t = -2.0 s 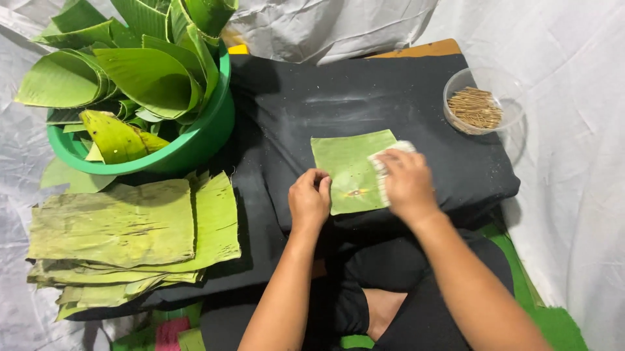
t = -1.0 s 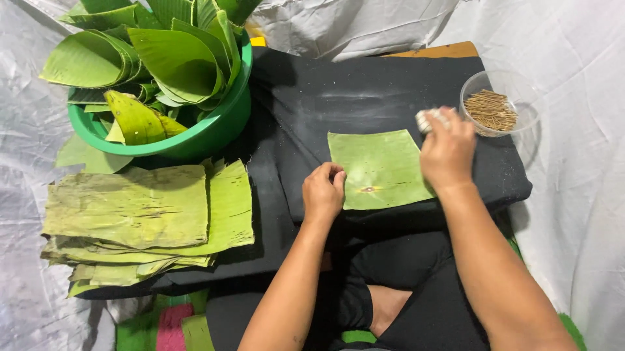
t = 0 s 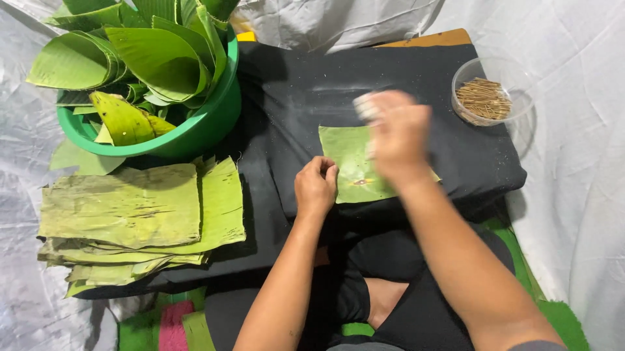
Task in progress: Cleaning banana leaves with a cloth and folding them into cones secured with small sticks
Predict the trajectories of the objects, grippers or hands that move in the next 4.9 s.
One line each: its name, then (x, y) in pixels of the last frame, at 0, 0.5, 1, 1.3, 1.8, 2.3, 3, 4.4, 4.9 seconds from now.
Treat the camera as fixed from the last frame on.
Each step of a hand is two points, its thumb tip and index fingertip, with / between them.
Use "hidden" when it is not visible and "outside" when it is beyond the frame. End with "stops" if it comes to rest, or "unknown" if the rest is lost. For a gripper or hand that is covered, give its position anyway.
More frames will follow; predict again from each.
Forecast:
white checkered cloth: (374, 119) (404, 127) (356, 160) (421, 151) (371, 153) (413, 163) (416, 156) (393, 149) (361, 126)
left hand: (335, 169)/(332, 169) (336, 169)/(332, 168) (335, 169)/(332, 167) (335, 167)/(332, 166) (335, 167)/(332, 167) (336, 167)/(329, 162) (428, 165)/(408, 159) (393, 153)/(397, 136) (357, 133)/(363, 114)
right hand: (378, 119)/(365, 101) (404, 133)/(398, 119) (349, 177)/(343, 158) (417, 160)/(413, 142) (364, 165)/(360, 148) (440, 147)/(438, 123) (438, 160)/(428, 134) (424, 163)/(411, 153) (418, 164)/(410, 149)

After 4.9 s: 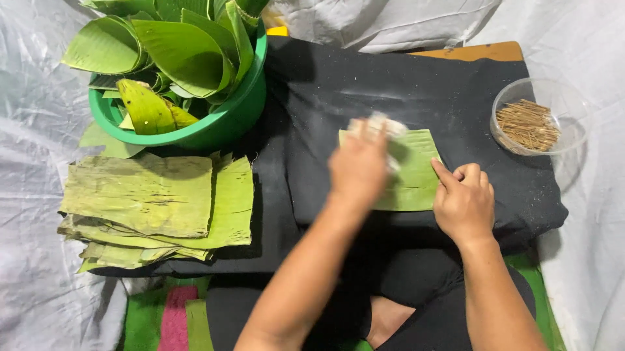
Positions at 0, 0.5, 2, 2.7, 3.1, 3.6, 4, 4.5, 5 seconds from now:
white checkered cloth: (384, 139) (360, 152) (400, 182) (420, 170) (332, 161) (396, 146) (384, 137) (345, 159) (413, 185)
left hand: (377, 148)/(387, 128) (356, 163)/(362, 142) (396, 192)/(403, 173) (426, 185)/(424, 164) (329, 170)/(333, 152) (395, 160)/(400, 141) (378, 146)/(387, 127) (343, 166)/(348, 151) (408, 194)/(418, 177)
right hand: (441, 186)/(435, 167) (432, 182)/(435, 162) (433, 183)/(432, 163) (429, 187)/(433, 183) (427, 187)/(429, 168) (427, 185)/(430, 166) (429, 185)/(432, 168) (427, 183)/(431, 162) (433, 185)/(430, 162)

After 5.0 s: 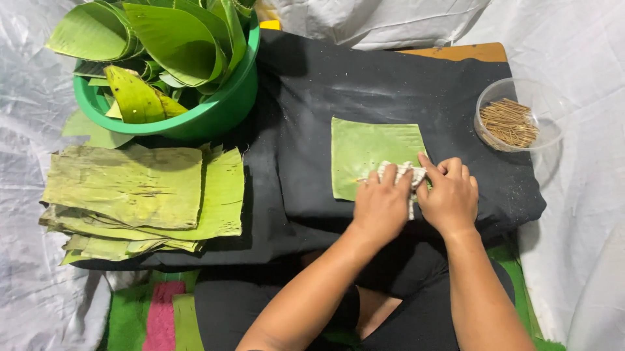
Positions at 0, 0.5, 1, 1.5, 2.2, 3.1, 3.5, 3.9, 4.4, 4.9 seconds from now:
square green banana leaf piece: (379, 161) (379, 161) (377, 163) (376, 164) (391, 133) (383, 165) stops
white checkered cloth: (404, 179) (363, 163) (356, 139) (290, 148) (299, 133) (306, 132) (386, 142) (342, 160) (404, 157) (362, 141)
left hand: (400, 188)/(410, 172) (357, 167)/(364, 150) (347, 145)/(356, 128) (335, 138)/(324, 120) (325, 165)/(328, 159) (318, 147)/(314, 130) (381, 157)/(386, 138) (345, 167)/(343, 154) (402, 168)/(406, 152) (356, 144)/(357, 130)
right hand: (423, 181)/(420, 159) (418, 179)/(421, 160) (415, 181)/(418, 162) (420, 167)/(427, 143) (438, 153)/(441, 150) (409, 156)/(414, 135) (413, 162)/(415, 133) (407, 157)/(415, 133) (417, 163)/(410, 128) (407, 158)/(420, 132)

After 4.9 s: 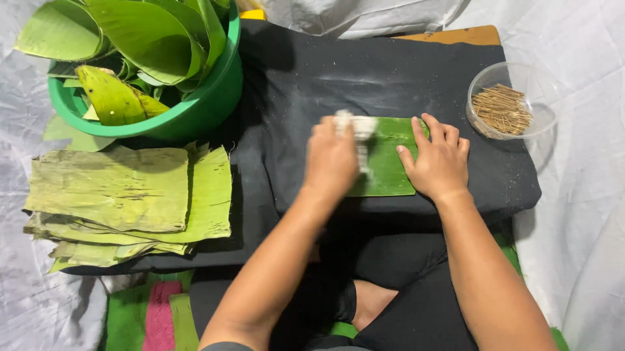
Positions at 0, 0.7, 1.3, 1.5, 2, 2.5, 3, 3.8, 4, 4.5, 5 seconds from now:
white checkered cloth: (355, 135) (343, 117) (323, 120) (377, 127) (372, 130) (337, 129) (359, 133) (311, 126) (363, 129) (314, 147) (337, 162)
left hand: (349, 138)/(350, 124) (335, 119)/(336, 108) (320, 125)/(316, 110) (371, 129)/(373, 114) (367, 132)/(366, 118) (329, 130)/(327, 118) (355, 138)/(351, 120) (308, 127)/(301, 108) (355, 132)/(363, 110) (309, 151)/(317, 138) (330, 165)/(333, 151)
right hand: (402, 151)/(415, 124) (400, 149)/(418, 122) (413, 142)/(421, 139) (416, 140)/(424, 140) (390, 146)/(405, 134) (418, 141)/(423, 143) (398, 152)/(401, 136) (403, 147)/(407, 126) (403, 148)/(408, 127) (399, 147)/(405, 124) (400, 144)/(406, 122)

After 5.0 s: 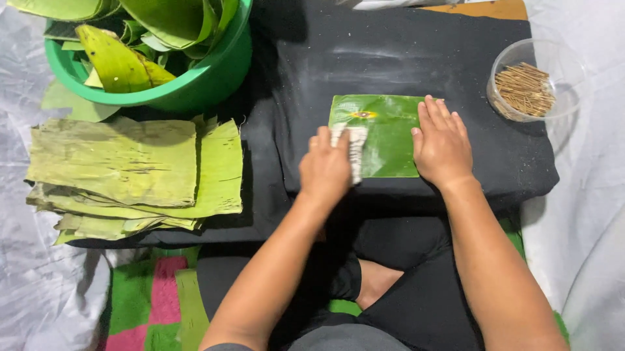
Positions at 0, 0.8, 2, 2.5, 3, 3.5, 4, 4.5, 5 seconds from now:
white checkered cloth: (350, 147) (373, 151) (412, 122) (369, 110) (366, 106) (438, 100) (383, 139) (354, 110) (427, 99)
right hand: (416, 129)/(423, 106) (398, 131)/(407, 108) (415, 145)/(414, 124) (375, 135)/(367, 116) (373, 127)/(364, 105) (440, 116)/(437, 96) (378, 159)/(375, 135) (351, 129)/(345, 111) (433, 110)/(433, 89)

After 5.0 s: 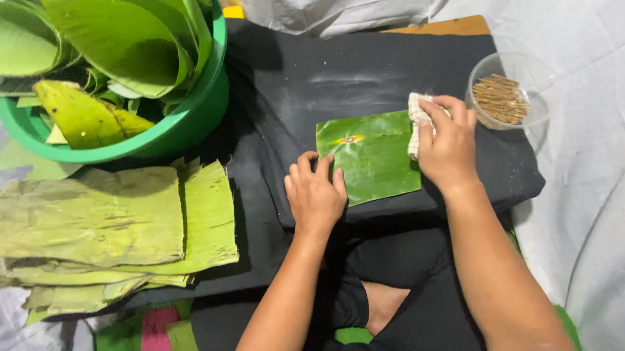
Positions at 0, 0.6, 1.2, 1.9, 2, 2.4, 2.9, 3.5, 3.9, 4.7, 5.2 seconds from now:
square green banana leaf piece: (369, 158) (372, 158) (374, 158) (372, 157) (374, 156) (375, 157) (383, 152) (383, 162) (380, 169) (378, 147) (386, 169)
white checkered cloth: (424, 121) (427, 151) (389, 134) (410, 166) (443, 161) (501, 171) stops
left hand: (340, 171)/(332, 161) (342, 171)/(334, 159) (343, 173)/(335, 161) (341, 169)/(332, 159) (341, 169)/(333, 159) (338, 170)/(331, 156) (372, 202)/(355, 174) (343, 166)/(324, 141) (330, 181)/(332, 174) (339, 185)/(323, 145) (324, 183)/(336, 189)
right hand: (423, 126)/(420, 106) (412, 159)/(409, 140) (377, 137)/(365, 127) (400, 166)/(391, 153) (434, 162)/(425, 148) (430, 185)/(428, 163) (431, 169)/(430, 168) (415, 145)/(421, 132) (412, 159)/(414, 148) (427, 119)/(425, 108) (410, 147)/(407, 111)

